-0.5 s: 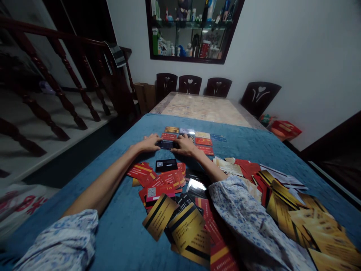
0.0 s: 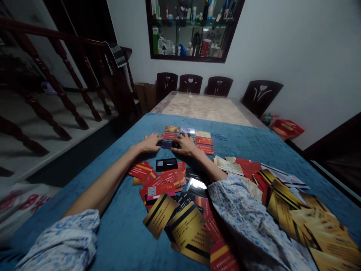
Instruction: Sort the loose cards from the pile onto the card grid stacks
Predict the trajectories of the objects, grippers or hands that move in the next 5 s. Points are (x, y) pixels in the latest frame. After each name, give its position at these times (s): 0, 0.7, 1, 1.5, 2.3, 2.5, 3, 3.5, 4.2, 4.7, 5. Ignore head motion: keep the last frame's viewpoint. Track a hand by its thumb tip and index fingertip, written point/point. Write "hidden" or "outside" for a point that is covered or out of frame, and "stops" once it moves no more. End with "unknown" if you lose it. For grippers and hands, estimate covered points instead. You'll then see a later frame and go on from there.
red card with pale text: (142, 169) (142, 169) (142, 169) (142, 169) (144, 168) (144, 166) (144, 165) (144, 166) (144, 165) (145, 157) (145, 154)
left hand: (159, 148)/(164, 142) (157, 148)/(161, 142) (146, 153)/(150, 151) (137, 163)/(140, 166) (141, 164)/(144, 163) (141, 168)/(143, 162) (140, 168)/(144, 162) (140, 170)/(144, 164) (139, 167)/(143, 166) (137, 156)/(139, 160) (136, 154)/(139, 158)
right hand: (171, 149)/(173, 144) (171, 149)/(172, 144) (169, 148)/(168, 143) (156, 159)/(153, 158) (147, 174)/(146, 167) (148, 173)/(147, 165) (149, 171)/(148, 162) (149, 170)/(149, 163) (149, 171)/(150, 164) (154, 158)/(153, 159) (153, 156)/(154, 157)

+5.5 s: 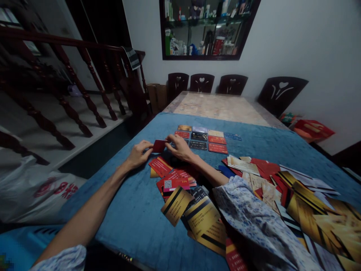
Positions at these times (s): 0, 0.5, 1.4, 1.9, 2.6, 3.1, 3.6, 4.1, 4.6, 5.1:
red card with pale text: (160, 146) (160, 146) (157, 149) (156, 149) (156, 147) (157, 147) (159, 147) (170, 146) (186, 146) (204, 145)
left hand: (152, 149)/(155, 149) (154, 148)/(156, 146) (149, 150)/(151, 150) (151, 150)/(153, 148) (150, 152)/(154, 144) (152, 153)/(154, 141) (153, 153)/(156, 142) (162, 151)/(166, 143) (179, 151)/(182, 143) (197, 150)/(198, 144)
right hand: (166, 143)/(164, 143) (162, 145)/(159, 143) (165, 148)/(163, 148) (167, 148)/(161, 143) (168, 150)/(161, 142) (167, 151)/(163, 141) (168, 151)/(165, 142) (178, 151)/(175, 143) (195, 152)/(192, 143) (212, 151)/(209, 144)

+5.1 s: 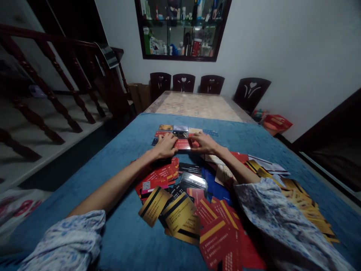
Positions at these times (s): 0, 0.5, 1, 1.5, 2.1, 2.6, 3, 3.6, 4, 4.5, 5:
red card with pale text: (182, 144) (196, 142) (198, 142) (198, 143) (197, 144) stops
black card with QR code: (161, 160) (161, 160) (161, 160) (161, 160) (161, 160) (161, 160) (161, 160) (160, 160) (160, 161) (161, 159) (158, 152)
left hand: (177, 149)/(178, 143) (189, 148)/(189, 143) (191, 148)/(190, 145) (190, 148)/(190, 145) (186, 147)/(188, 142) (161, 146)/(165, 144) (149, 151)/(153, 150) (153, 164)/(156, 161) (155, 167)/(156, 162) (153, 161)/(155, 161) (149, 154)/(153, 153)
right hand: (192, 149)/(189, 143) (202, 148)/(199, 142) (203, 149)/(201, 144) (202, 149)/(202, 145) (202, 149)/(202, 146) (202, 137)/(200, 137) (190, 138)/(188, 140) (168, 157)/(165, 153) (167, 165)/(164, 158) (169, 161)/(165, 158) (170, 154)/(165, 152)

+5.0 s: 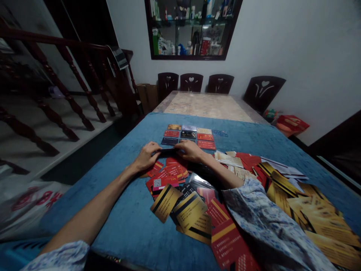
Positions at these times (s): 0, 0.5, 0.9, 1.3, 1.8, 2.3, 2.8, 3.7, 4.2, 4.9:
black card with QR code: (168, 151) (166, 149) (167, 149) (166, 150) (166, 150) (167, 148) (167, 141) stops
left hand: (159, 152)/(163, 152) (158, 152)/(162, 145) (157, 154)/(163, 146) (158, 155)/(163, 146) (160, 156)/(163, 145) (159, 153)/(164, 144) (160, 146)/(166, 140) (162, 145)/(167, 139) (162, 145)/(167, 140) (153, 148)/(159, 145)
right hand: (179, 153)/(174, 151) (177, 152)/(171, 144) (176, 154)/(171, 144) (176, 155)/(170, 144) (175, 155)/(172, 144) (174, 154)/(173, 144) (174, 149)/(176, 141) (175, 147)/(176, 141) (175, 146)/(175, 141) (174, 144)/(175, 138)

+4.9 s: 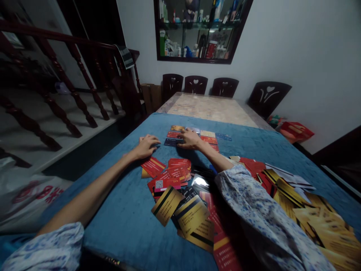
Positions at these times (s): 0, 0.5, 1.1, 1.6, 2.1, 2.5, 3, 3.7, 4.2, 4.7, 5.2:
red card with pale text: (153, 167) (153, 167) (154, 167) (155, 164) (157, 155) (158, 153) (157, 149) stops
left hand: (156, 148)/(161, 146) (149, 162)/(154, 164) (150, 165)/(156, 161) (150, 162)/(156, 159) (149, 154)/(153, 155) (149, 153)/(152, 153) (150, 153)/(154, 153) (151, 150)/(153, 146) (149, 151)/(151, 146) (147, 152)/(153, 147) (148, 151)/(152, 143)
right hand: (177, 146)/(178, 139) (163, 158)/(160, 157) (157, 169)/(158, 163) (156, 173)/(157, 161) (164, 159)/(161, 158) (166, 158)/(165, 157) (165, 150)/(164, 150) (161, 148)/(158, 145) (162, 149)/(158, 146) (162, 153)/(156, 147) (163, 154)/(157, 144)

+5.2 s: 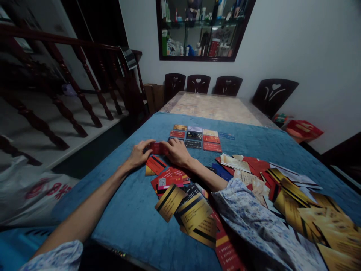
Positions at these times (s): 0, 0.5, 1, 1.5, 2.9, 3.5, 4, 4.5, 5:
red card with pale text: (158, 148) (158, 148) (163, 148) (176, 148) (217, 142) (218, 143) stops
left hand: (151, 150)/(155, 142) (154, 154)/(156, 141) (158, 154)/(160, 143) (168, 153)/(171, 144) (205, 149)/(205, 143) (205, 150)/(205, 145) (201, 148)/(204, 142) (179, 146)/(182, 144) (162, 152)/(164, 150)
right hand: (166, 152)/(160, 143) (166, 153)/(164, 142) (169, 154)/(168, 142) (178, 154)/(180, 145) (215, 150)/(215, 144) (217, 151)/(217, 147) (216, 151)/(217, 148) (212, 145)/(211, 140) (194, 146)/(191, 146)

